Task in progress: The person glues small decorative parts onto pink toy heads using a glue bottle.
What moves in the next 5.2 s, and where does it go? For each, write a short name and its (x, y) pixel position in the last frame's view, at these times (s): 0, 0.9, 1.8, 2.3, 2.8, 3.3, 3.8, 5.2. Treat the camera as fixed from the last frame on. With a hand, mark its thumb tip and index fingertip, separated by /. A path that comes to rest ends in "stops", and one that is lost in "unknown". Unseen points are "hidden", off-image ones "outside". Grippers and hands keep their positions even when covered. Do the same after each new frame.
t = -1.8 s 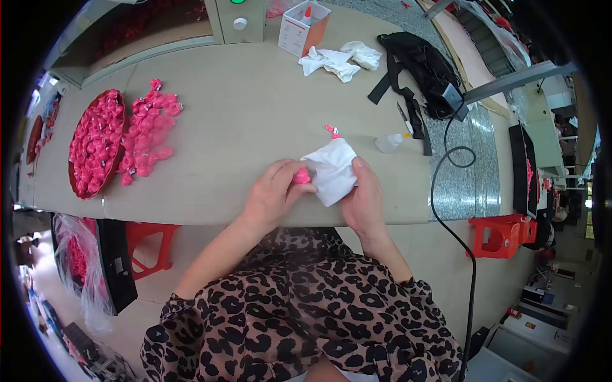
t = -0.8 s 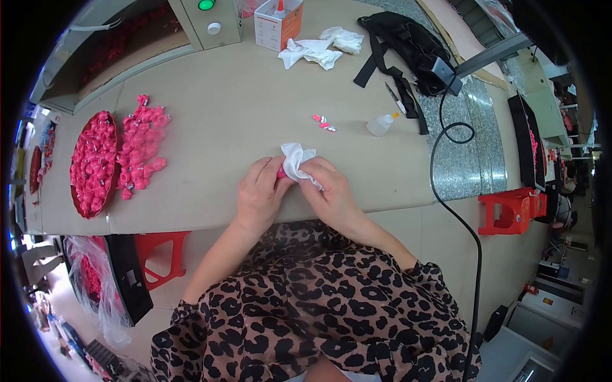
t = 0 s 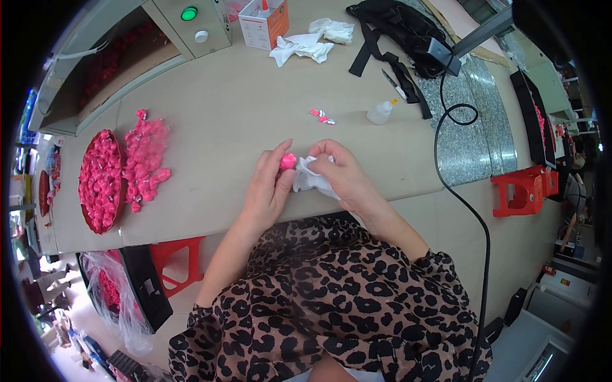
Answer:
pink toy head: (288, 161) (289, 170) (294, 178) (298, 182) stops
white tissue: (314, 177) (318, 184) (315, 190) (317, 193) (320, 192) (318, 194) (319, 193) hidden
left hand: (301, 176)/(292, 148) (293, 179)/(291, 159) (300, 187)/(297, 164) (302, 188)/(299, 172) (302, 190)/(302, 174) (303, 191)/(303, 174) (308, 190)/(303, 174) (309, 191)/(303, 175)
right hand: (312, 162)/(313, 158) (306, 167)/(310, 162) (298, 171)/(297, 172) (303, 177)/(301, 176) (307, 174)/(303, 175) stops

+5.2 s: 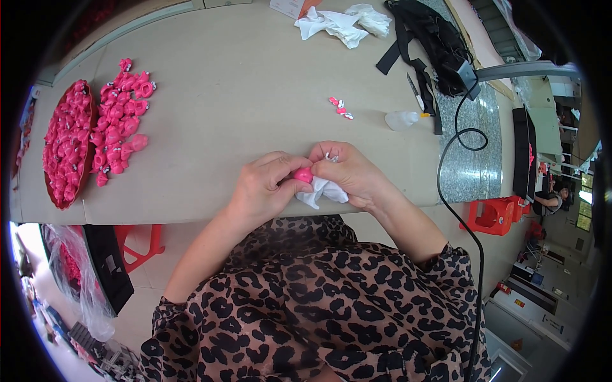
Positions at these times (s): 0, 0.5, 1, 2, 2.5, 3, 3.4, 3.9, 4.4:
pink toy head: (303, 176) (303, 175) (303, 176) (287, 155) (287, 156) (295, 157) stops
white tissue: hidden (322, 191) (322, 191) (329, 167) (329, 155) (326, 168) (326, 168) (324, 162) (313, 168)

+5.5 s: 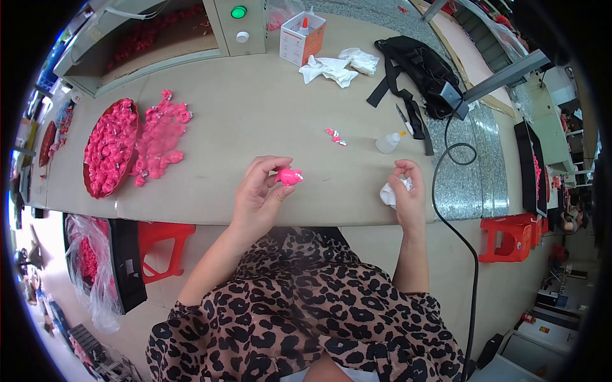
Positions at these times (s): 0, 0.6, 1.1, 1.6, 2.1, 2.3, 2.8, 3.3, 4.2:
pink toy head: (290, 177) (299, 182) (302, 180) (300, 183) (297, 187) (297, 187) (297, 186) (296, 186) (300, 181)
white tissue: (393, 192) (329, 205) (321, 206) (316, 207) (313, 209) (312, 209) (312, 209) (311, 209) (320, 203)
left hand: (292, 188)/(292, 168) (295, 188)/(301, 172) (297, 187)/(306, 166) (300, 194)/(309, 173) (295, 199)/(306, 179) unknown
right hand: (394, 177)/(398, 164) (321, 187)/(315, 181) (311, 186)/(306, 183) (308, 191)/(305, 186) (303, 195)/(302, 191) unknown

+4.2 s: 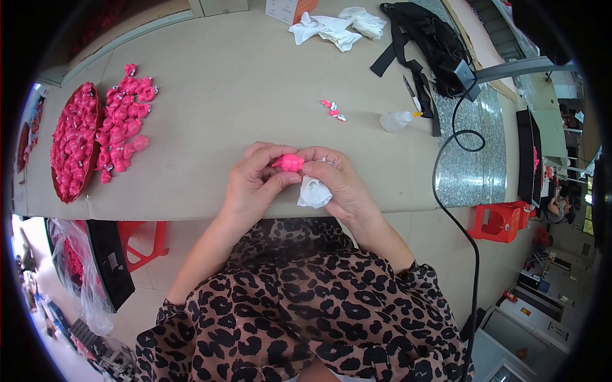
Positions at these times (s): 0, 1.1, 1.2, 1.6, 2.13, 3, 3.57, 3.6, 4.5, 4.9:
pink toy head: (291, 163) (287, 173) (287, 172) (286, 172) (287, 176) (287, 173) (288, 169) (287, 169) (288, 178) (289, 178)
white tissue: (315, 190) (307, 192) (307, 190) (307, 191) (305, 194) (304, 190) (304, 188) (304, 188) (301, 195) (302, 194)
left hand: (298, 177)/(296, 152) (284, 182)/(293, 162) stops
right hand: (306, 165)/(299, 160) (298, 168)/(295, 164) (298, 167)/(294, 163) (298, 167)/(294, 163) (296, 172)/(292, 166) (297, 169)/(294, 164) (300, 168)/(296, 162) (300, 167)/(296, 162) (298, 177)/(294, 172) (298, 176)/(294, 171)

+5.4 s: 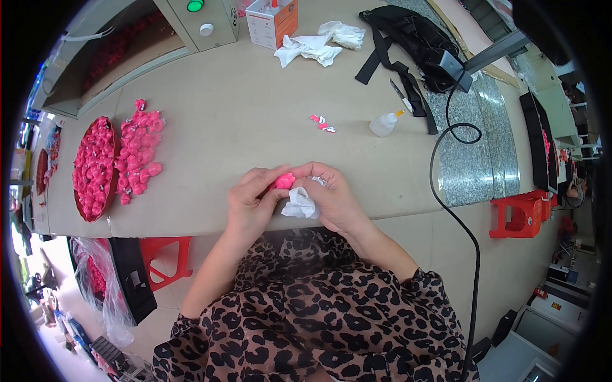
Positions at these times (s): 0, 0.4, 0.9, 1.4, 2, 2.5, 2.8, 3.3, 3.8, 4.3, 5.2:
pink toy head: (285, 180) (287, 177) (291, 178) (290, 177) (285, 173) (277, 175) (277, 174) (230, 144) hidden hidden hidden
white tissue: (301, 202) (306, 202) (303, 204) (303, 203) (304, 197) (305, 191) (310, 182) (389, 157) (406, 128) (415, 137) (424, 148)
left hand: (282, 190)/(289, 170) (283, 186)/(285, 166) (281, 183)/(292, 167) (283, 185)/(293, 169) (287, 184)/(283, 163) (287, 183)/(272, 170) (286, 182)/(272, 170) (235, 153)/(228, 141) (160, 86)/(163, 83) (184, 20)/(186, 20) (158, 16)/(150, 18)
right hand: (298, 183)/(292, 178) (303, 182)/(297, 175) (301, 185)/(299, 180) (303, 183)/(300, 180) (309, 180)/(303, 175) (306, 183)/(302, 173) (307, 181)/(306, 167) (397, 151)/(399, 152) (413, 133)/(417, 119) (429, 140)/(430, 131) (428, 152)/(434, 150)

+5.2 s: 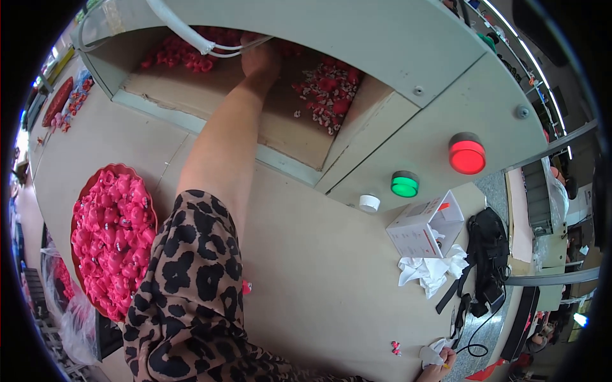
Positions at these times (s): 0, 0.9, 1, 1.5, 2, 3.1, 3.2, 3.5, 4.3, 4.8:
white tissue: (439, 350) (435, 350) (433, 349) (438, 347) (438, 346) (439, 345) (440, 347) (438, 344) (413, 358) (413, 358)
glue bottle with yellow tip: (430, 356) (430, 356) (430, 356) (430, 356) (430, 356) (430, 356) (430, 356) (430, 356) (460, 354) (429, 356)
pink toy head: hidden hidden hidden hidden hidden (260, 161) (275, 186) (347, 343) (354, 360) (351, 357)
left hand: (275, 42)/(264, 34) (275, 43)/(274, 42) (282, 40)/(282, 39) (328, 64)/(327, 60) (303, 69)/(292, 64) (263, 139)/(273, 151) (277, 160)/(287, 181) (356, 318)/(357, 340) (358, 365)/(365, 352) (353, 364)/(357, 352)
right hand: (440, 356)/(445, 353) (437, 355)/(442, 350) (437, 353)/(442, 348) (444, 356)/(446, 347) (442, 357)/(445, 345) (442, 354)/(452, 350) (441, 356)/(452, 353) (423, 351)/(445, 340) (453, 363)/(459, 347) (429, 363)/(429, 349)

